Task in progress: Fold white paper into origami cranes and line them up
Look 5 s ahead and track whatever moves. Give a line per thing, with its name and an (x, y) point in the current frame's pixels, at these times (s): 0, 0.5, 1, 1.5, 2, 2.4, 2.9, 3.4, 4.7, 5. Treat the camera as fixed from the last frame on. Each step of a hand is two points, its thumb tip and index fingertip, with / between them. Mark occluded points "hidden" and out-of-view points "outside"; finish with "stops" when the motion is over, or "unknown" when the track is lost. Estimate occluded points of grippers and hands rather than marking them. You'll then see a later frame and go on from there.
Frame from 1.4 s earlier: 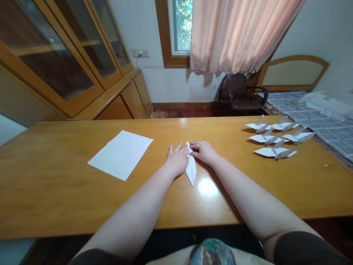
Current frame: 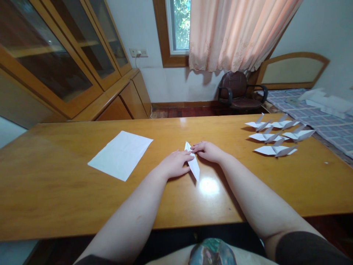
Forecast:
white origami crane: (193, 162) (191, 156) (188, 151) (189, 152) (191, 155) (190, 148) (190, 147) (189, 148) (189, 149) (191, 151)
left hand: (191, 168)/(195, 163) (188, 160)/(190, 161) (190, 159)/(191, 158) (186, 158)/(188, 159) (189, 162)/(191, 162) (190, 157)/(190, 159) (189, 154)/(187, 159) (188, 156)/(186, 158) (190, 156)/(189, 151) (189, 156)/(191, 146)
right hand: (200, 153)/(189, 153) (197, 164)/(188, 155) (194, 159)/(194, 161) (195, 155)/(192, 157) (198, 160)/(193, 162) (192, 156)/(192, 158) (192, 155)/(197, 157) (192, 156)/(197, 156) (192, 149)/(193, 150) (192, 149)/(193, 149)

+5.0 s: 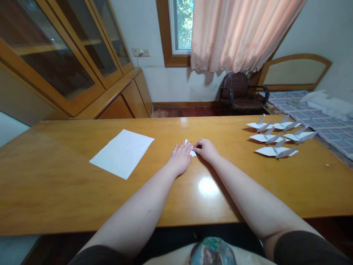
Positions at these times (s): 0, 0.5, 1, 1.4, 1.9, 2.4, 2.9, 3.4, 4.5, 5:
white origami crane: (192, 151) (192, 152) (191, 150) (191, 149) (191, 150) (191, 150) (191, 150) (190, 148) (189, 139) (189, 140)
right hand: (193, 149)/(194, 149) (193, 148)/(193, 149) (191, 155)/(191, 148) (193, 154)/(192, 150) (192, 156)/(191, 146) (191, 156)/(190, 146) (194, 155)/(190, 146) (195, 151)/(196, 152) (192, 150)/(193, 137) (193, 148)/(193, 140)

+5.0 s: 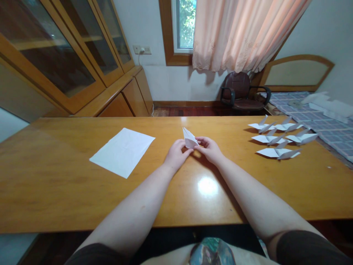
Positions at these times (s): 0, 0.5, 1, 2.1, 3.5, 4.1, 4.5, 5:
white origami crane: (190, 139) (190, 140) (189, 138) (193, 148) (194, 141) (194, 147) (195, 150) (194, 154)
left hand: (193, 149)/(192, 146) (194, 147)/(192, 144) (192, 145)/(190, 143) (192, 149)/(190, 150) (192, 149)/(190, 136) (192, 148)/(193, 138) (193, 149)/(195, 140) (194, 151)/(196, 143)
right hand: (194, 148)/(195, 140) (196, 145)/(196, 140) (196, 145)/(194, 144) (196, 149)/(196, 149) (197, 145)/(196, 146) (196, 145)/(197, 146) (197, 144)/(196, 145) (196, 144)/(199, 149)

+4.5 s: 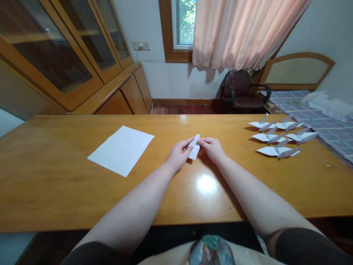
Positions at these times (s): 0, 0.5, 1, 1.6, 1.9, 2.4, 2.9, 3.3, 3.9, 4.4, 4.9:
white origami crane: (195, 148) (194, 152) (194, 154) (194, 156) (191, 148) (190, 146) (191, 145) (190, 147) (190, 154) (191, 154) (193, 149)
left hand: (193, 147)/(195, 138) (194, 150)/(196, 141) (194, 150)/(196, 139) (198, 154)/(195, 152) (194, 148)/(190, 149) (191, 143)/(188, 146) (194, 148)/(191, 143) (192, 146)/(188, 145) (191, 145)/(187, 147) (191, 144)/(187, 149) (195, 151)/(193, 144)
right hand: (197, 142)/(195, 144) (195, 143)/(199, 148) (195, 143)/(197, 148) (194, 144)/(198, 148) (191, 151)/(195, 154) (191, 151)/(195, 155) (191, 149)/(196, 154) (191, 151)/(196, 156) (191, 157)/(197, 160) (189, 154)/(195, 157) (198, 146)/(196, 148)

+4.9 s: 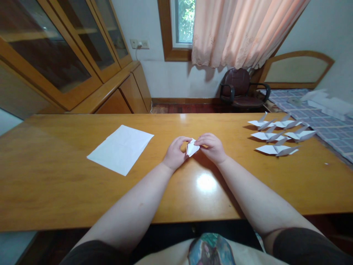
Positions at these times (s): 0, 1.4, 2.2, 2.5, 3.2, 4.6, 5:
white origami crane: (192, 148) (194, 152) (195, 151) (196, 152) (196, 152) (187, 140) (188, 141)
left hand: (194, 150)/(192, 142) (190, 148)/(195, 148) (189, 149)/(194, 151) (190, 150)/(195, 152) (191, 150)/(195, 152) (192, 145)/(189, 141) (191, 145)/(189, 142)
right hand: (197, 145)/(195, 146) (197, 146)/(195, 148) (196, 147)/(196, 145) (195, 148)/(195, 146) (195, 147)/(194, 146) (190, 149)/(191, 149) (189, 152)/(191, 153)

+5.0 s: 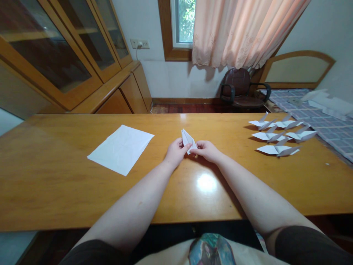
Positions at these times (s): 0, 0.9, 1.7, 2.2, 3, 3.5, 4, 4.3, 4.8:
white origami crane: (189, 141) (190, 146) (190, 150) (190, 147) (191, 137) (191, 137) (192, 137) (192, 139) (191, 143)
left hand: (192, 145)/(190, 142) (188, 142)/(189, 143) (190, 144)/(191, 145) (189, 143)/(189, 144) (190, 144)/(185, 138) (190, 145)/(188, 133) (190, 145)/(190, 143) stops
right hand: (190, 152)/(191, 153) (194, 142)/(197, 149) (193, 145)/(197, 150) (191, 149)/(197, 154) (194, 145)/(197, 139) (194, 145)/(193, 133) (195, 144)/(194, 143) stops

